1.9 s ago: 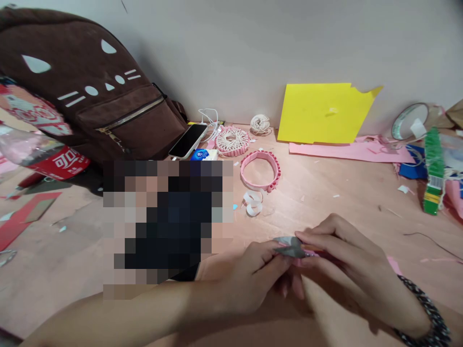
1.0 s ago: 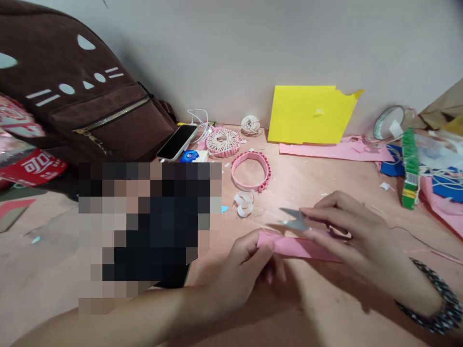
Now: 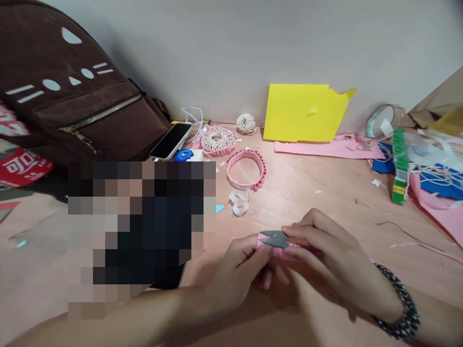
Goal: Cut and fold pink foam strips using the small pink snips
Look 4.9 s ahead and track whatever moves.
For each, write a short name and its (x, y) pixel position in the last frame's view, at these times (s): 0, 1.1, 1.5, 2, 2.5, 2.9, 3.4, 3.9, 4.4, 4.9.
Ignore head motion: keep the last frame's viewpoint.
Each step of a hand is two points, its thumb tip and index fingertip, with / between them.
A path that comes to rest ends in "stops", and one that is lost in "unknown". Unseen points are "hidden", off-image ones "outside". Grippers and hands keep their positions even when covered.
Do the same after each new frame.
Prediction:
small pink snips: (291, 241) (311, 186) stops
folded pink foam strip: (298, 250) hidden hidden (292, 297) (292, 296) (292, 294) (309, 305) (315, 292) (315, 303) (313, 295)
right hand: (288, 251)/(279, 240) (157, 252)/(153, 217) (145, 251)/(169, 211) (153, 236)/(165, 202) (184, 193)/(167, 194) (203, 178)/(187, 179) (297, 314)/(267, 247) (286, 309)/(302, 316) (291, 315)/(300, 329) (289, 303)/(279, 315)

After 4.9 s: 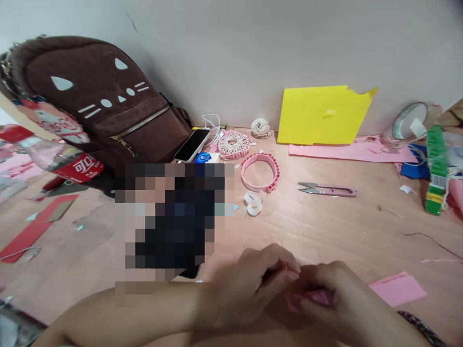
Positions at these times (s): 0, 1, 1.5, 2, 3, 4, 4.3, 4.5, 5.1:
folded pink foam strip: (326, 298) (318, 260) (311, 217) (328, 241) (340, 221) (374, 173) (365, 212) (321, 253) (314, 266)
left hand: (289, 270)/(297, 271) (288, 242)/(279, 242) (268, 218)/(261, 220) (341, 231)/(320, 213) (361, 212)/(354, 202) (366, 300)/(345, 280) (310, 312)/(304, 310) (338, 308)/(319, 265) (329, 316)/(327, 298)
right hand: (300, 303)/(290, 313) (297, 262)/(294, 254) (351, 221)/(350, 221) (366, 220)/(339, 193) (354, 207)/(359, 210) (390, 167)/(396, 179) (368, 182)/(376, 195) (316, 252)/(316, 256) (307, 260)/(309, 268)

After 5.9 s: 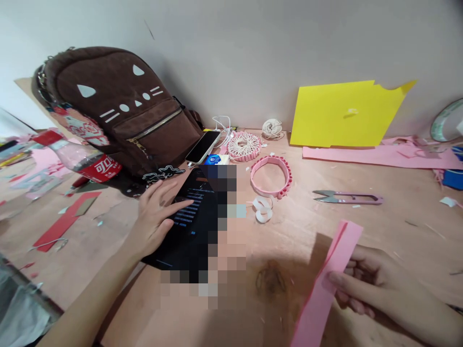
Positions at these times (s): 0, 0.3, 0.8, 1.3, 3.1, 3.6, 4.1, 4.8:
folded pink foam strip: (323, 292) (324, 291) (323, 294) (323, 293) (330, 293) (348, 248) (347, 253) (322, 228)
right hand: (323, 271)/(325, 284) (320, 274)/(325, 288) (319, 275)/(326, 287) (321, 275)/(328, 288) (342, 280)/(350, 279) (355, 228)/(364, 199) (349, 229)/(331, 220) (364, 240)/(346, 225)

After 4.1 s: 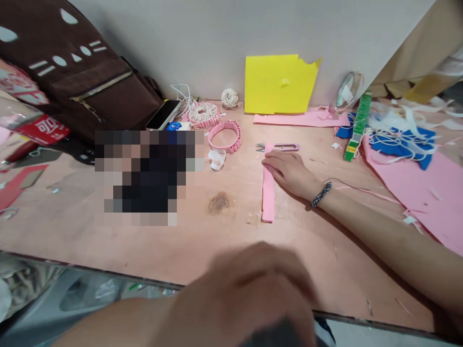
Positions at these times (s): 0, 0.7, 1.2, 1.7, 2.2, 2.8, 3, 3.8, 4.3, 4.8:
folded pink foam strip: (268, 184) (255, 172) (266, 181) (274, 189) (281, 181) (284, 194) (282, 198) (286, 184) (294, 178) (281, 182)
left hand: (286, 337)/(288, 285) (260, 207)/(262, 209) (256, 189)/(254, 188) (251, 191)/(253, 192) (245, 189)/(246, 189) (260, 191)/(254, 194) (263, 198)/(256, 196) (256, 187)/(251, 191) (248, 176)/(245, 183) (254, 184)/(256, 191)
right hand: (268, 167)/(261, 166) (272, 169)/(263, 162) (256, 189)/(259, 202) (259, 191)/(261, 202) (272, 177)/(276, 185) (264, 193)/(266, 198) (262, 196)/(266, 202) (275, 184)/(271, 188) (302, 167)/(304, 172) (264, 188)/(261, 191)

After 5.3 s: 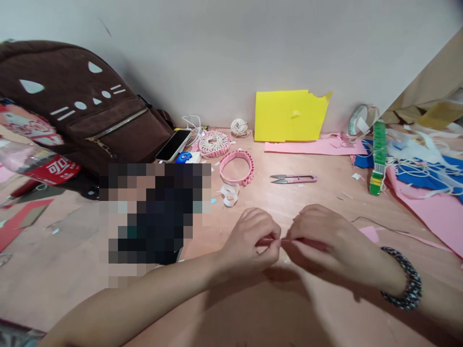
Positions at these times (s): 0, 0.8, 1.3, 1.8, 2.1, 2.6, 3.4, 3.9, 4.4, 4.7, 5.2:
folded pink foam strip: (318, 244) (331, 213) (319, 235) (322, 217) (318, 212) (278, 198) (292, 204) (280, 258) (288, 272) (285, 272) (292, 271)
left hand: (276, 240)/(276, 244) (275, 238)/(277, 236) (294, 246)/(279, 249) (280, 227)/(273, 237) (274, 222)/(270, 232) (266, 209)/(262, 217) (278, 223)/(266, 216) (270, 210)/(268, 208) (276, 219)/(276, 224) (271, 210)/(272, 216) (274, 211)/(274, 219)
right hand: (292, 243)/(291, 251) (331, 208)/(327, 216) (304, 240)/(298, 247) (324, 211)/(321, 213) (326, 206)/(324, 206) (339, 178)/(341, 180) (282, 199)/(289, 213) (266, 229)/(288, 238) (273, 210)/(273, 210) (272, 214)/(274, 215) (275, 211)/(274, 216)

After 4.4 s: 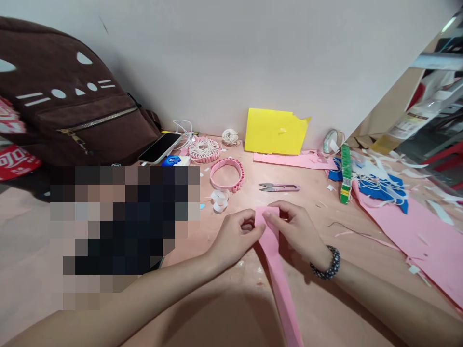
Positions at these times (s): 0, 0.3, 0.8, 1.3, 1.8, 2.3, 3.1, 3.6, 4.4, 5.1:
folded pink foam strip: (278, 275) (275, 275) (281, 274) (284, 273) (279, 272) (290, 266) (286, 262) (282, 258) (283, 260) (281, 253)
left hand: (267, 223)/(266, 229) (262, 215)/(262, 221) (265, 216)/(264, 224) (266, 216)/(264, 219) (265, 215)/(261, 215) (267, 217)/(261, 211) (268, 219)/(261, 211) (268, 219)/(263, 209) (269, 223)/(261, 215) (261, 217)/(258, 214)

